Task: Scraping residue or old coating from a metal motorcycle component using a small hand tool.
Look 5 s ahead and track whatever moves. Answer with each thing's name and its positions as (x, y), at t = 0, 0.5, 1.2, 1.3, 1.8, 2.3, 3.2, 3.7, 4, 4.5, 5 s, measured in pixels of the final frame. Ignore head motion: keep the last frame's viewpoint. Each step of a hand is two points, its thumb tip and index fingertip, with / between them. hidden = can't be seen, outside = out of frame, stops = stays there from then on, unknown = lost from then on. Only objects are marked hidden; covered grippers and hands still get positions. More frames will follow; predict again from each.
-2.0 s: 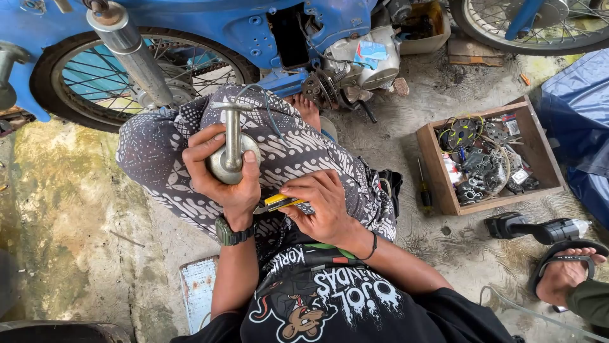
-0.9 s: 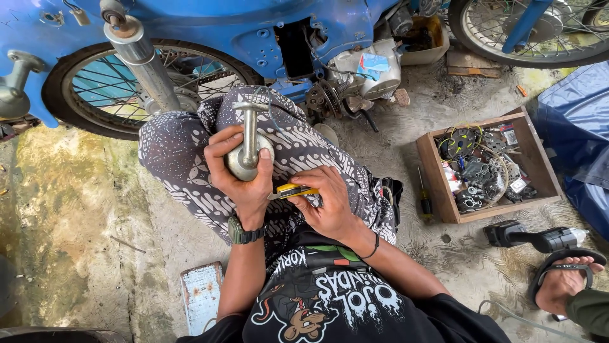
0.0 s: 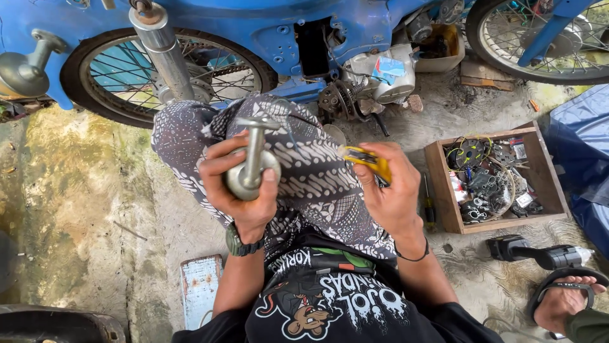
metal turn signal lamp with stalk: (252, 169) (256, 168) (266, 168) (273, 169) (292, 185) (284, 183) (287, 180) (288, 181) (288, 181) (294, 180) (294, 182)
yellow and grey utility knife: (369, 161) (383, 160) (388, 159) (384, 162) (361, 193) (352, 195) (355, 175) (353, 188) (355, 183) (364, 187) (365, 190)
left hand: (270, 164)/(244, 156) (278, 165)/(249, 156) (286, 165)/(262, 156) (295, 164)/(271, 157) (316, 183)/(295, 175) (307, 181)/(286, 172) (310, 180)/(290, 173) (311, 183)/(291, 175) (312, 180)/(292, 175) (317, 181)/(296, 175) (316, 181)/(297, 175)
right hand: (355, 163)/(361, 146) (376, 158)/(379, 142) (382, 158)/(384, 141) (379, 161)/(382, 145) (348, 199)/(350, 176) (343, 198)/(341, 178) (357, 186)/(363, 167) (351, 201)/(353, 184) (356, 196)/(355, 175) (360, 198)/(359, 181) (364, 202)/(360, 182)

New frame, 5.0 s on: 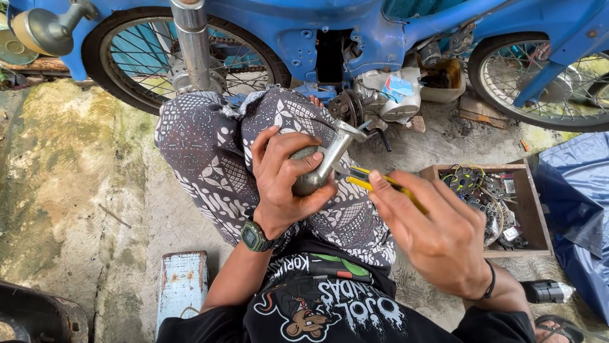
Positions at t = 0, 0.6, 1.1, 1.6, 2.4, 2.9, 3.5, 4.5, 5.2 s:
metal turn signal lamp with stalk: (314, 169) (316, 170) (310, 169) (310, 170) (314, 173) (315, 173) (316, 174) (310, 173) (301, 170)
yellow and grey utility knife: (381, 185) (385, 193) (378, 206) (391, 207) (398, 220) (404, 222) (394, 237) (386, 235) (382, 219)
right hand: (377, 196)/(377, 176) (373, 204)/(392, 175) (386, 218)/(354, 204) (363, 206)/(380, 182) (373, 210)/(381, 203) (384, 206)/(386, 203) (371, 223)/(371, 220) (362, 220)/(364, 216) (364, 203)/(361, 202)

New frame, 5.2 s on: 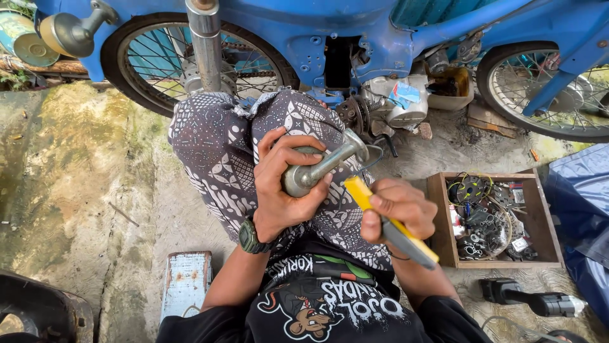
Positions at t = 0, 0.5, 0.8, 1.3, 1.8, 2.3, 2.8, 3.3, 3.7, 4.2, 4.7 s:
metal turn signal lamp with stalk: (310, 170) (311, 168) (314, 168) (314, 170) (320, 174) (324, 178) stops
yellow and grey utility knife: (388, 221) (386, 219) (405, 204) (399, 213) (397, 229) (401, 235) (406, 242) (410, 243) (404, 244) (401, 244) (406, 238)
left hand: (332, 171)/(320, 163) (335, 169)/(321, 161) (337, 170)/(324, 159) (336, 171)/(323, 162) (341, 175)/(331, 168) (346, 178)/(336, 173) (348, 181)/(339, 175) (352, 184)/(339, 176) (351, 184)/(338, 176) stops
right hand: (370, 205)/(368, 204) (362, 210)/(369, 208) (387, 189)/(390, 178) (377, 199)/(386, 197) (375, 217)/(380, 219) (374, 219)/(378, 215) (375, 225)/(377, 222) (382, 226)/(387, 226) (380, 225)/(378, 222) (375, 227)/(376, 226) (381, 222)/(382, 220)

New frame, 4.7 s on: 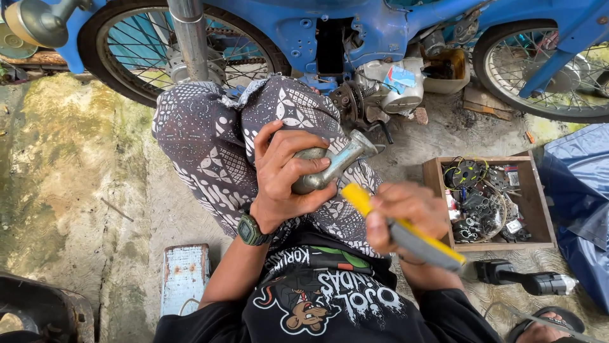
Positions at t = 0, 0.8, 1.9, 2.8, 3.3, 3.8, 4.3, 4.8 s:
yellow and grey utility knife: (401, 228) (398, 228) (403, 205) (402, 232) (387, 206) (399, 206) (386, 214) (400, 210)
left hand: (340, 171)/(330, 166) (339, 169)/(328, 165) (331, 167)/(319, 162) (292, 160)/(310, 154) (304, 175)/(309, 156) (311, 179)/(313, 163) (305, 177)/(312, 164) (295, 173)/(312, 160)
right hand: (375, 213)/(376, 211) (370, 214)/(375, 212) (379, 187)/(385, 187) (365, 220)/(387, 203) (360, 187)/(369, 176) (372, 185)/(376, 176) (353, 198)/(361, 189) (361, 192)/(371, 182)

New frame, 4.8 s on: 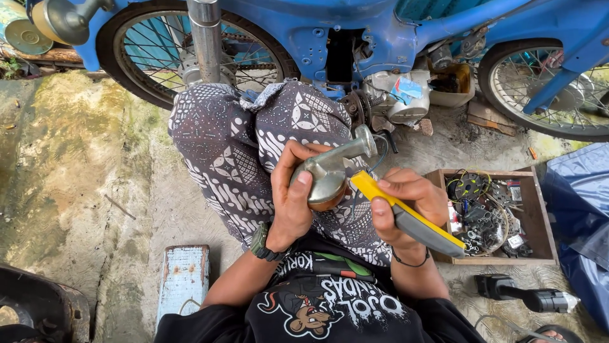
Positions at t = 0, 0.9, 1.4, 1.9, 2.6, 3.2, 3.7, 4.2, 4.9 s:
metal turn signal lamp with stalk: (324, 174) (329, 171) (329, 163) (339, 169) (320, 161) (306, 145) (307, 138) (312, 136) (312, 140)
yellow and grey utility knife: (404, 214) (420, 227) (413, 220) (386, 189) (398, 157) (409, 171) (400, 188) (398, 192) (387, 209)
left hand: (304, 173)/(320, 163) (356, 200)/(323, 151) (357, 176)/(313, 151) (356, 189)/(314, 172) (355, 185)/(328, 109) (338, 163)/(317, 108) (341, 146)/(314, 101) (346, 137)/(312, 99) (349, 135)/(313, 101)
right hand: (366, 195)/(377, 186) (401, 224)/(405, 207) (402, 218)/(401, 194) (339, 182)/(375, 163) (381, 150)/(379, 119) (368, 159)/(371, 147) (355, 162)/(364, 161) (363, 162)/(364, 167) (345, 178)/(355, 178)

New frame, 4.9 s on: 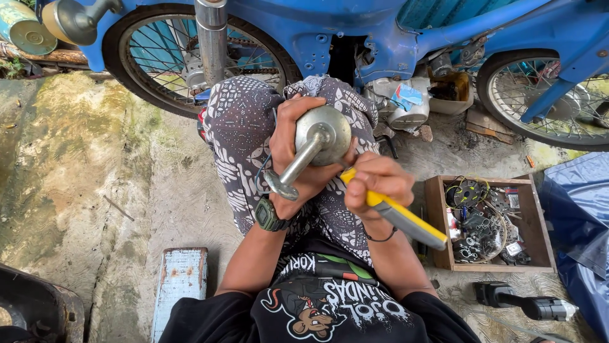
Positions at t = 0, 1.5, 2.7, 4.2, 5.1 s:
yellow and grey utility knife: (391, 209) (382, 214) (386, 209) (394, 204) (415, 179)
left hand: (356, 135)/(321, 101) (359, 132)/(318, 100) (353, 127)/(316, 102) (356, 150)/(322, 106) (358, 165)/(335, 112)
right hand: (350, 178)/(360, 178) (340, 180)/(349, 180) (352, 172)/(359, 175) (349, 175)/(359, 181) (390, 154)/(387, 146)

